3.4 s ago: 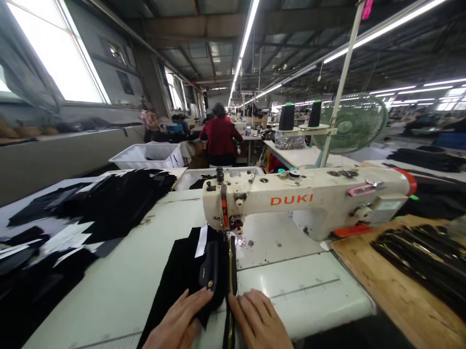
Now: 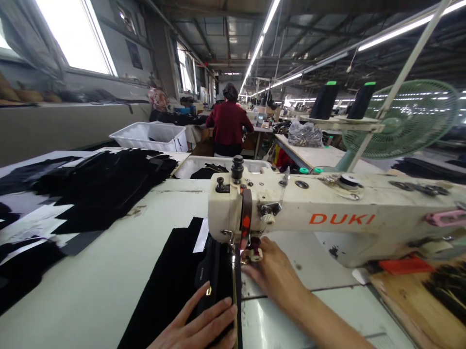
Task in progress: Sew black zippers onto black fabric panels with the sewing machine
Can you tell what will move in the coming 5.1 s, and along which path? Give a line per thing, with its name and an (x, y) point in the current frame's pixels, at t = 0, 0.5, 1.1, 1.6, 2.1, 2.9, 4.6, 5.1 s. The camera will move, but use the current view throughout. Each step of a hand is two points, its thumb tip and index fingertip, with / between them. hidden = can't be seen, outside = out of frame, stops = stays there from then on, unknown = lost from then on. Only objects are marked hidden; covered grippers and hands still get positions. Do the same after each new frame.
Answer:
black zipper with gold teeth: (236, 296) (235, 335) (237, 333) (236, 308) (236, 290) (235, 268) hidden (238, 280)
black panel with leather trim and white label: (182, 289) (185, 313) (178, 320) (176, 299) (180, 276) (187, 248) hidden (286, 276)
plain black fabric panel with strap: hidden hidden hidden hidden hidden hidden (101, 192) (90, 240)
left hand: outside/(242, 339) outside/(235, 339) outside outside (218, 333)/(241, 315) (215, 332)/(235, 273) (136, 208)/(133, 202) (123, 218)/(114, 231)
right hand: (247, 264)/(243, 256) (242, 261)/(240, 260) (240, 245)/(239, 247) (250, 286)/(232, 272) (251, 281)/(233, 271) (250, 296)/(231, 292) unknown

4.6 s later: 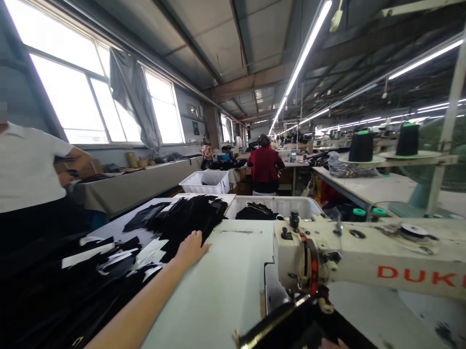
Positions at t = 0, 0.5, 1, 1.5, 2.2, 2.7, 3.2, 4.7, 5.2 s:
black zipper with gold teeth: hidden (309, 334) outside outside outside outside outside outside outside
black panel with leather trim and white label: hidden (369, 342) outside outside outside outside outside outside outside
plain black fabric panel with strap: (191, 231) (189, 268) (218, 293) (257, 328) (259, 322) (256, 319) (258, 336) outside outside
left hand: (210, 245)/(207, 239) (206, 252)/(200, 263) unknown

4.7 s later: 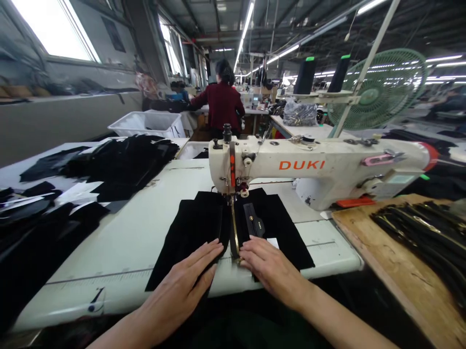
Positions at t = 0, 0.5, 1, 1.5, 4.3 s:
black zipper with gold teeth: (234, 231) (234, 225) (233, 234) (234, 235) (232, 216)
black panel with leather trim and white label: (275, 233) (272, 229) (273, 235) (274, 235) (267, 216)
left hand: (215, 270)/(226, 247) (210, 262)/(220, 245) (213, 282)/(235, 265) (217, 281)/(233, 265) unknown
right hand: (244, 264)/(237, 259) (244, 251)/(238, 251) (245, 272)/(228, 259) (241, 267)/(228, 257) (233, 234)/(230, 233)

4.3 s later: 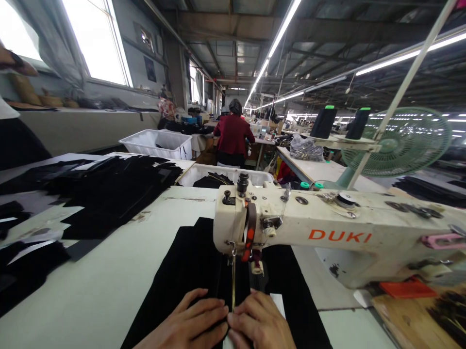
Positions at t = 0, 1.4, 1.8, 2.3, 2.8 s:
black zipper with gold teeth: (234, 286) (233, 262) (233, 261) (235, 267) (235, 261)
black panel with leather trim and white label: (284, 296) (279, 271) (279, 268) stops
right hand: (233, 322)/(228, 325) (237, 278)/(236, 271) (241, 274)/(239, 262) (242, 263)/(239, 259) (242, 278)/(236, 267)

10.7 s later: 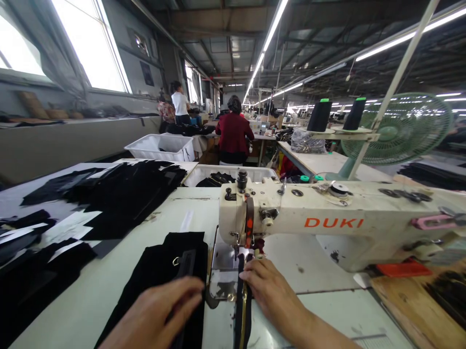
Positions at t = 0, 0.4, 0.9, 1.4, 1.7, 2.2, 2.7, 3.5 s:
black zipper with gold teeth: (243, 302) (241, 303) (243, 305) (246, 305) (246, 303) (246, 303) (245, 299) (245, 291)
black fabric panel with gold ring: (164, 289) (184, 300) (186, 300) (198, 293) (200, 290) (199, 290) (199, 289) (199, 280)
left hand: (203, 295)/(209, 289) (213, 248)/(212, 253) (219, 262)/(217, 262) (224, 288)/(233, 265) (230, 298)/(242, 268) (226, 293)/(242, 268) (228, 296)/(241, 267) (226, 287)/(242, 261)
right hand: (253, 282)/(237, 280) (248, 299)/(236, 287) (242, 307)/(236, 289) (242, 314)/(238, 288) (243, 313)/(238, 287) (244, 311)/(238, 291) (246, 304)/(238, 288) (242, 278)/(238, 260)

